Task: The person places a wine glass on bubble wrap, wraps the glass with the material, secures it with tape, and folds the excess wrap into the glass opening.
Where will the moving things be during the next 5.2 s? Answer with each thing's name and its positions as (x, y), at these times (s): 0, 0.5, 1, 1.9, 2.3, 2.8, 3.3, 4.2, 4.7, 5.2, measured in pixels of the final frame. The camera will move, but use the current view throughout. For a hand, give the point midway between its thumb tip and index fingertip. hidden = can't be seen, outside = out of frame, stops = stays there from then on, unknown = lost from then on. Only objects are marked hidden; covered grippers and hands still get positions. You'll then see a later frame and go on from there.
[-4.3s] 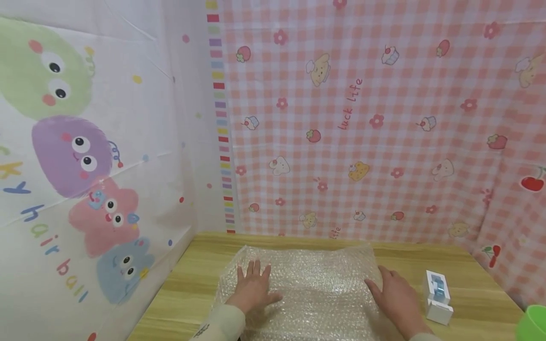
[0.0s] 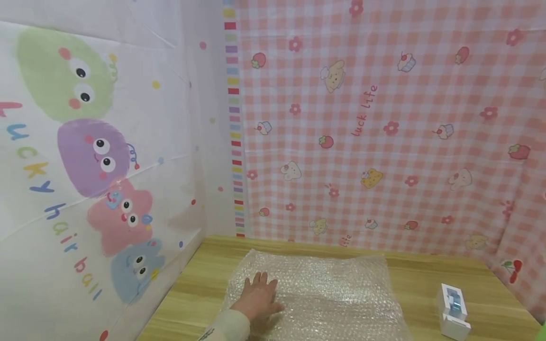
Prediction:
green plastic wine glass: (543, 334) (523, 321) (507, 309) (428, 292) (404, 302) (394, 313) (386, 311) (385, 312) stops
left hand: (278, 287) (277, 289) (278, 289) (275, 314) stops

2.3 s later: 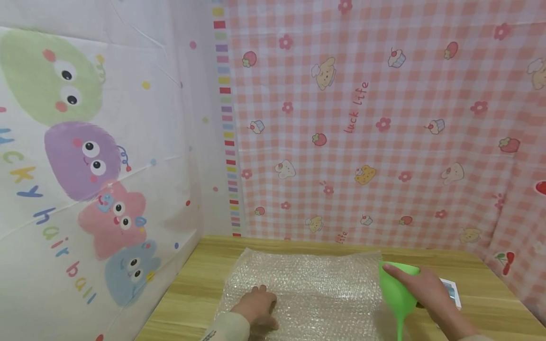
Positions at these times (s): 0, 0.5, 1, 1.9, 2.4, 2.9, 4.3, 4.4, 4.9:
green plastic wine glass: (399, 297) (390, 308) (382, 306) (381, 307) stops
left hand: (273, 312) (273, 312) (273, 312) (272, 311) (272, 312) (272, 312) (339, 301) (344, 301) (362, 300)
right hand: (390, 268) (378, 279) (376, 296) (375, 297) (377, 297) (380, 304) (384, 303) (384, 303) (378, 303)

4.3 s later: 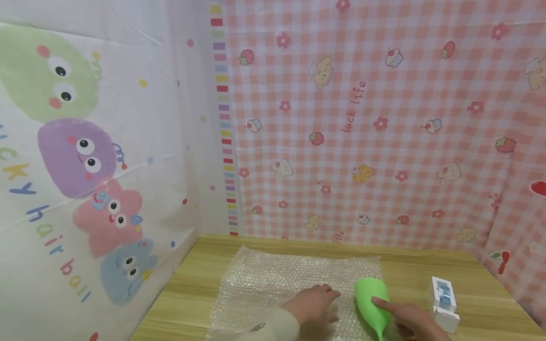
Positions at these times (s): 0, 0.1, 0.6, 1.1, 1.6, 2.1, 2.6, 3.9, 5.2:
green plastic wine glass: (374, 308) (374, 308) (373, 307) (371, 307) (368, 307) (366, 307) (363, 306) (350, 304) (345, 304)
clear bubble wrap sheet: (305, 297) (305, 297) (305, 297) (305, 297) (305, 297) (301, 298) (299, 297) (295, 296) (291, 296)
left hand: (335, 300) (340, 300) (358, 299) (357, 300) (355, 296) (356, 295) (352, 294) (340, 292) (335, 291)
right hand: (380, 302) (380, 301) (374, 302) (368, 301) (364, 302) (366, 297) (358, 298) (358, 286) (348, 282)

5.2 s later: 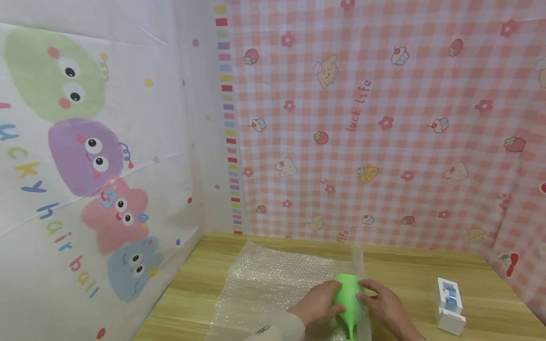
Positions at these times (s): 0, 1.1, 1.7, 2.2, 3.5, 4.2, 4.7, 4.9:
green plastic wine glass: (349, 304) (343, 303) (341, 303) (339, 301) (337, 299) stops
left hand: (339, 291) (334, 289) (334, 286) (333, 287) (331, 287) (330, 288) (327, 287) (324, 287)
right hand: (352, 282) (341, 283) (339, 283) (338, 282) (336, 285) stops

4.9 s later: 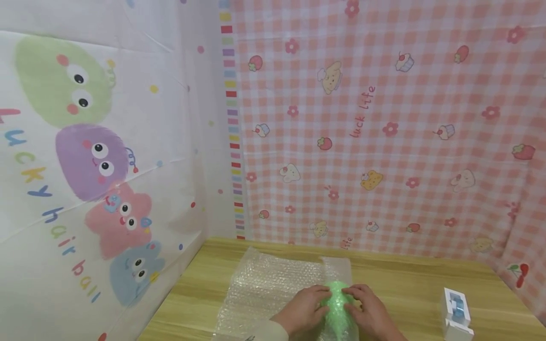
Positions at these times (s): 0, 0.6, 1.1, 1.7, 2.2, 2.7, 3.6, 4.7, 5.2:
left hand: (327, 295) (328, 296) (326, 297) (325, 297) (326, 295) (325, 295) (319, 296) (315, 302) (318, 303)

